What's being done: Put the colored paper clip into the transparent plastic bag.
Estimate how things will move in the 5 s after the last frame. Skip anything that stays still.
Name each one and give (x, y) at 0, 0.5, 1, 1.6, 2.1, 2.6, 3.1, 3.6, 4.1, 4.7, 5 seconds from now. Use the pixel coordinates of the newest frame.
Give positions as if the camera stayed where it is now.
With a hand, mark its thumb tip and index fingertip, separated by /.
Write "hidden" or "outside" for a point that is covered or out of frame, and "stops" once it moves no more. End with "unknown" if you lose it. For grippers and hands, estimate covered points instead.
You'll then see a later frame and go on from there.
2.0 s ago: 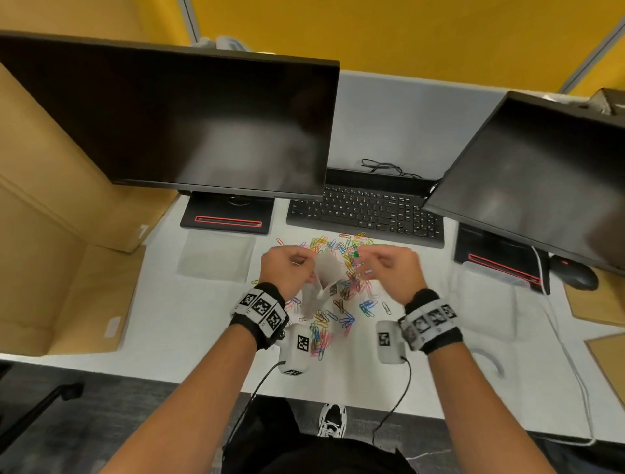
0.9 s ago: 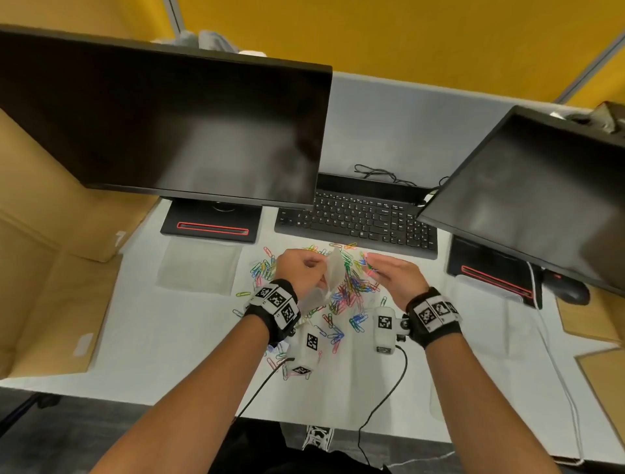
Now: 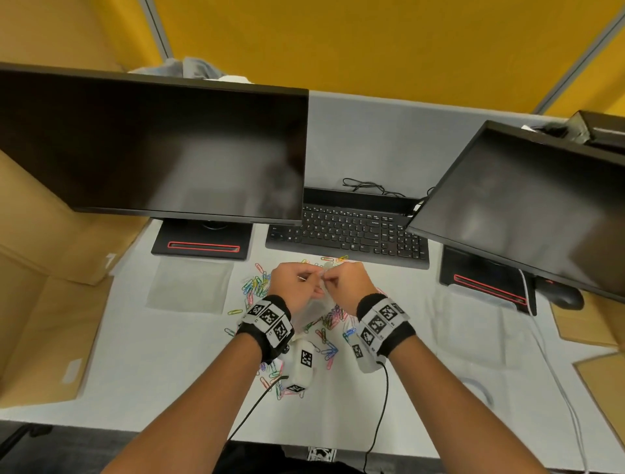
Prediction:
small transparent plastic bag: (317, 304) (296, 295) (301, 296) (318, 297) (323, 304) (318, 302) (295, 300) (303, 303) (312, 303) stops
pinch of colored paper clips: hidden hidden (326, 268) (345, 264) (330, 280) hidden hidden hidden hidden hidden hidden
pinch of colored paper clips: hidden hidden hidden hidden hidden hidden hidden (364, 290) (323, 285) hidden hidden
left hand: (320, 275)/(326, 273) (283, 280)/(287, 275) (290, 282)/(293, 277) (311, 286)/(317, 280) (318, 282)/(325, 279) (316, 280)/(321, 276) (279, 289)/(285, 285) (294, 292)/(298, 286) (310, 287)/(315, 282) (314, 283)/(318, 279) (308, 279)/(313, 273)
right hand: (329, 280)/(318, 288) (337, 271)/(345, 250) (342, 280)/(327, 268) (344, 270)/(341, 266) (331, 283)/(325, 283) (335, 289)/(319, 293) (347, 308)/(345, 284) (362, 299)/(365, 290) (324, 295)/(322, 285) (325, 287)/(316, 290) (326, 286)/(309, 288)

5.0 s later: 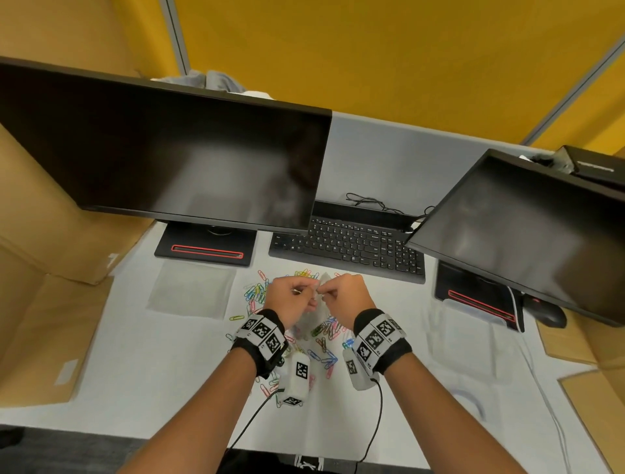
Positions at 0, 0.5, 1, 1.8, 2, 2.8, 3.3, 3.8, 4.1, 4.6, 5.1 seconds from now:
small transparent plastic bag: (315, 310) (304, 303) (315, 305) (326, 315) (321, 308) (317, 310) (334, 311) (327, 320) (321, 310) (306, 319) (306, 318)
pinch of colored paper clips: hidden hidden hidden hidden hidden (347, 330) (353, 293) hidden hidden hidden hidden
left hand: (314, 287)/(319, 282) (295, 291)/(301, 284) (305, 298)/(312, 291) (324, 295)/(329, 291) (316, 294)/(320, 288) (308, 304)/(311, 298) (325, 305)/(328, 299) (322, 302)/(326, 297) (311, 301)/(314, 294) (297, 304)/(300, 298) (299, 307)/(302, 299)
right hand: (331, 294)/(314, 296) (348, 292)/(348, 273) (352, 300)/(348, 299) (334, 296)/(330, 298) (344, 292)/(331, 289) (357, 333)/(347, 326) (357, 300)/(355, 289) (335, 310)/(324, 303) (367, 354)/(381, 322) (344, 327)/(338, 304) (347, 323)/(348, 319)

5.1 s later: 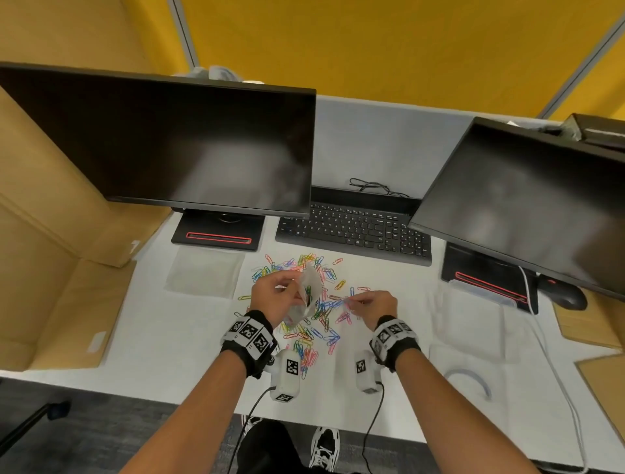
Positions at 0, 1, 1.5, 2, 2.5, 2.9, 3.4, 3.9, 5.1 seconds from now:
small transparent plastic bag: (306, 294) (317, 298) (311, 288) (295, 291) (304, 290) (322, 299) (319, 289) (293, 280) (304, 285)
left hand: (299, 284)/(301, 277) (314, 281)/(318, 278) (298, 279)/(303, 272) (283, 282)/(289, 276) (296, 279)/(300, 274) (322, 281)/(326, 279) (310, 275)/(315, 272) (282, 267)/(287, 262) (300, 273)/(303, 271)
right hand: (348, 302)/(350, 299) (326, 286)/(318, 295) (342, 264)/(335, 261) (320, 288)/(317, 271) (352, 282)/(353, 279) (329, 284)/(328, 278) (337, 270)/(332, 267) (322, 294)/(316, 279) (315, 275)/(305, 269)

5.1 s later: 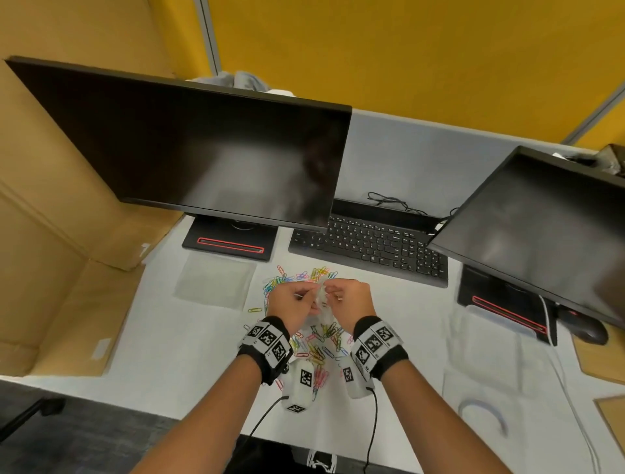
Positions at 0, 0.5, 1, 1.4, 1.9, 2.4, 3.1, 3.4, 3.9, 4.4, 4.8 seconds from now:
small transparent plastic bag: (319, 304) (305, 298) (307, 298) (311, 300) (314, 305) (310, 309) (294, 293) (292, 299) (311, 305) stops
pinch of blue paper clips: hidden hidden (345, 320) (355, 287) (316, 289) hidden hidden hidden hidden hidden hidden
left hand: (316, 291)/(320, 288) (299, 288)/(303, 283) (300, 291)/(306, 286) (304, 294)/(309, 289) (307, 290)/(311, 287) (307, 288)/(312, 286) (281, 278)/(284, 272) (282, 285)/(284, 279) (300, 291)/(306, 287) (300, 293)/(304, 288) (299, 298)/(302, 293)
right hand: (331, 293)/(320, 286) (357, 291)/(348, 280) (356, 324)/(343, 312) (358, 295)/(359, 290) (326, 294)/(318, 288) (319, 291)/(314, 291) (326, 316)/(319, 298) (337, 307)/(332, 307) (324, 286)/(323, 278) (370, 345)/(381, 312) (344, 328)/(339, 306)

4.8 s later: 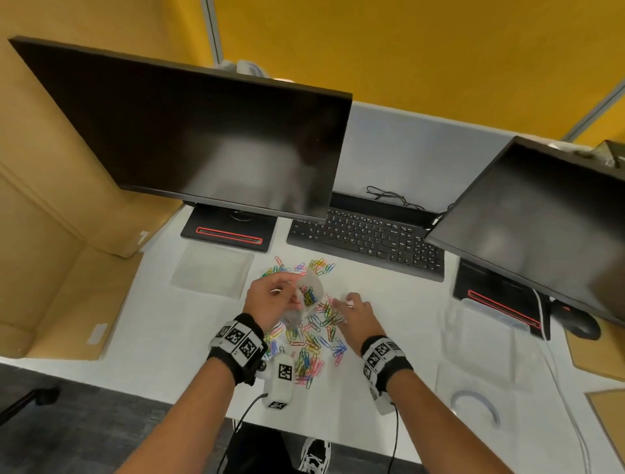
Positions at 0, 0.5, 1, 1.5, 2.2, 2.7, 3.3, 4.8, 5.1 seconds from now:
left hand: (296, 287)/(299, 281) (299, 288)/(304, 282) (308, 292)/(314, 288) (293, 286)/(296, 284) (293, 289)/(298, 285) (301, 283)/(306, 281) (289, 288)/(292, 285) (302, 283)/(307, 282) (284, 279)/(289, 276)
right hand: (340, 319)/(335, 297) (350, 311)/(353, 311) (323, 292)/(323, 282) (341, 331)/(354, 308) (341, 313)/(344, 310) (324, 287)/(316, 279) (328, 328)/(344, 295) (318, 287)/(308, 283) (331, 331)/(340, 306)

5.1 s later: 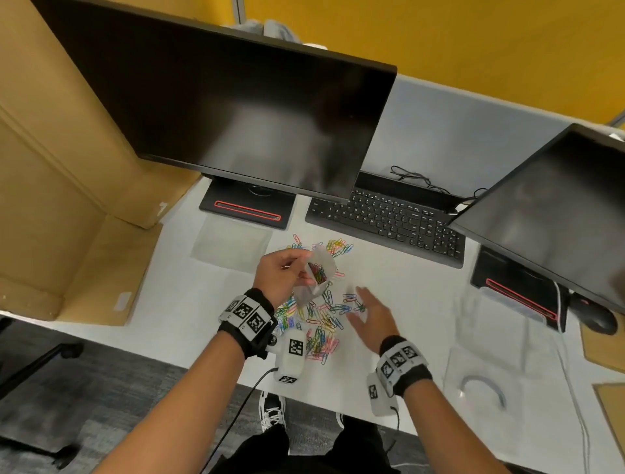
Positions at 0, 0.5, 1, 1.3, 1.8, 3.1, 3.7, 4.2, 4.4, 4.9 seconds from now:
small transparent plastic bag: (315, 275) (308, 280) (319, 282) (316, 290) (318, 291) (313, 284) (317, 289) (313, 284) stops
pinch of green and yellow paper clips: hidden (333, 308) (332, 269) (322, 279) hidden hidden hidden hidden hidden hidden
left hand: (306, 260)/(311, 257) (299, 266)/(303, 263) (310, 271)/(315, 267) (315, 273)/(320, 270) (318, 276)/(323, 273) (303, 275)/(307, 272) (307, 274)/(313, 271) (301, 275)/(307, 272) stops
right hand: (348, 311)/(358, 287) (336, 312)/(326, 303) (339, 274)/(338, 264) (323, 279)/(317, 276) (331, 286)/(316, 287) (362, 307)/(362, 302) (332, 278)/(331, 272) (333, 331)/(361, 307) (335, 311)/(356, 291) (351, 320)/(336, 303)

